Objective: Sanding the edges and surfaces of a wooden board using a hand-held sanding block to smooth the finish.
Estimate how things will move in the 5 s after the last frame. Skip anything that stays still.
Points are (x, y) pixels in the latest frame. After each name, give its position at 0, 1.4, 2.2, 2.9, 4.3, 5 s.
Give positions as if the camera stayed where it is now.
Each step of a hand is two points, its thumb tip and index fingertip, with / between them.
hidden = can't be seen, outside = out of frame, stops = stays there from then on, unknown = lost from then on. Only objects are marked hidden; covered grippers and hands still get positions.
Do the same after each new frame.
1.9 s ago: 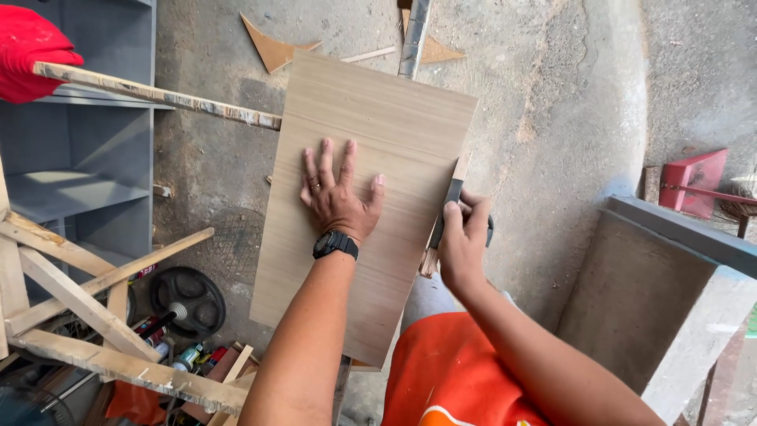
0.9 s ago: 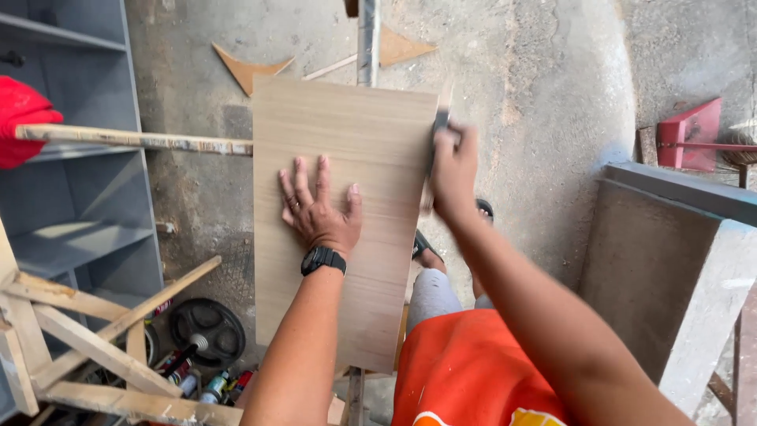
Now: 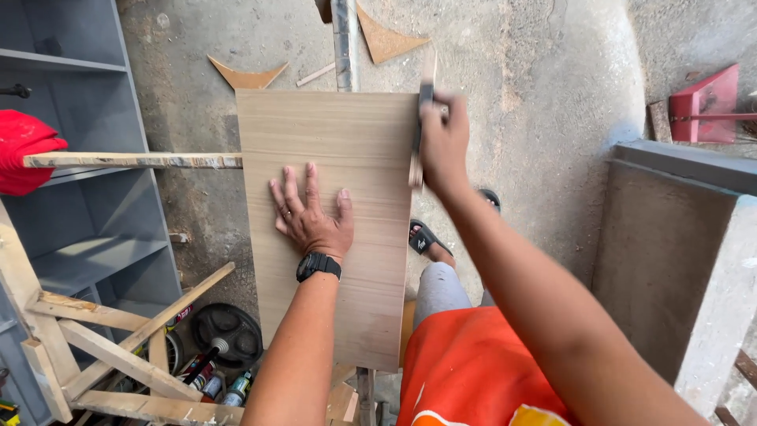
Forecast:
wooden sanding block with black sandpaper: (423, 116) (417, 145) (418, 192) (413, 227) (417, 218) (425, 178)
right hand: (428, 110)/(430, 103) (422, 127)/(426, 116) (423, 175)/(427, 164) (421, 204)/(424, 198) (421, 207)/(420, 194) (429, 178)/(426, 173)

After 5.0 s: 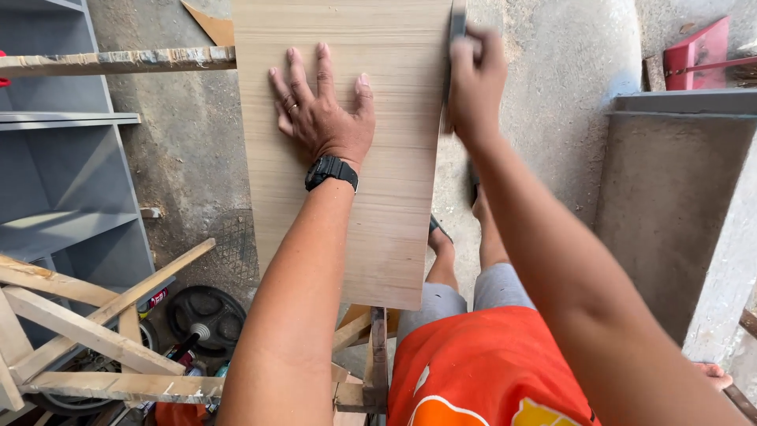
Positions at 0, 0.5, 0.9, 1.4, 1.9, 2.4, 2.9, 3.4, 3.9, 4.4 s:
wooden sanding block with black sandpaper: (454, 59) (445, 110) (438, 197) (443, 126) (441, 153) (437, 180) (435, 207) (434, 230) (435, 225) (435, 200)
left hand: (361, 81)/(320, 46) (360, 81)/(319, 45) (361, 81)/(320, 47) (384, 205)/(348, 167) stops
right hand: (459, 56)/(455, 53) (451, 119)/(448, 122) (443, 187)/(441, 182) (447, 118)/(448, 100) (446, 148)/(447, 139) (438, 159)/(443, 147) (433, 178)/(440, 167) (435, 207)/(443, 191) (438, 202)/(441, 193) (435, 185)/(440, 178)

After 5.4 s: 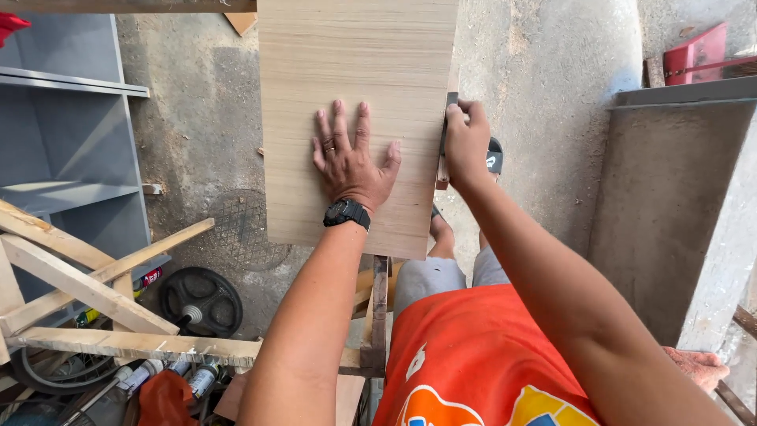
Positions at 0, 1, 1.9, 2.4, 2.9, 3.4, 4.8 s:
wooden sanding block with black sandpaper: (447, 123) (438, 189) (430, 224) (433, 195) (433, 218) (426, 257) (440, 248)
right hand: (449, 108)/(451, 106) (441, 160)/(446, 157) (444, 198)/(440, 193) (443, 180)/(442, 177) (443, 198)/(440, 195) (440, 234)/(437, 230) (439, 233)/(441, 222)

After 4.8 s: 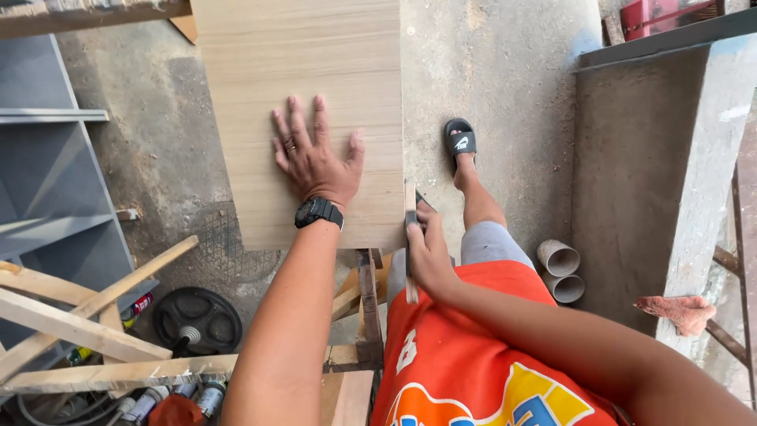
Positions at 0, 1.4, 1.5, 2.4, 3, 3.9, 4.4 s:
wooden sanding block with black sandpaper: (410, 239) outside (410, 11) (326, 80) (305, 130) (320, 175) (320, 175)
left hand: (357, 136)/(319, 97) (359, 139)/(319, 100) (359, 140)/(320, 99) (364, 210)/(349, 199) (397, 297)/(392, 293) (404, 358)/(349, 351) (401, 388)/(394, 352)
right hand: (413, 223)/(415, 211) outside outside (327, 90)/(305, 52) (319, 132)/(282, 128) (346, 280)/(346, 288) (440, 405)/(412, 406)

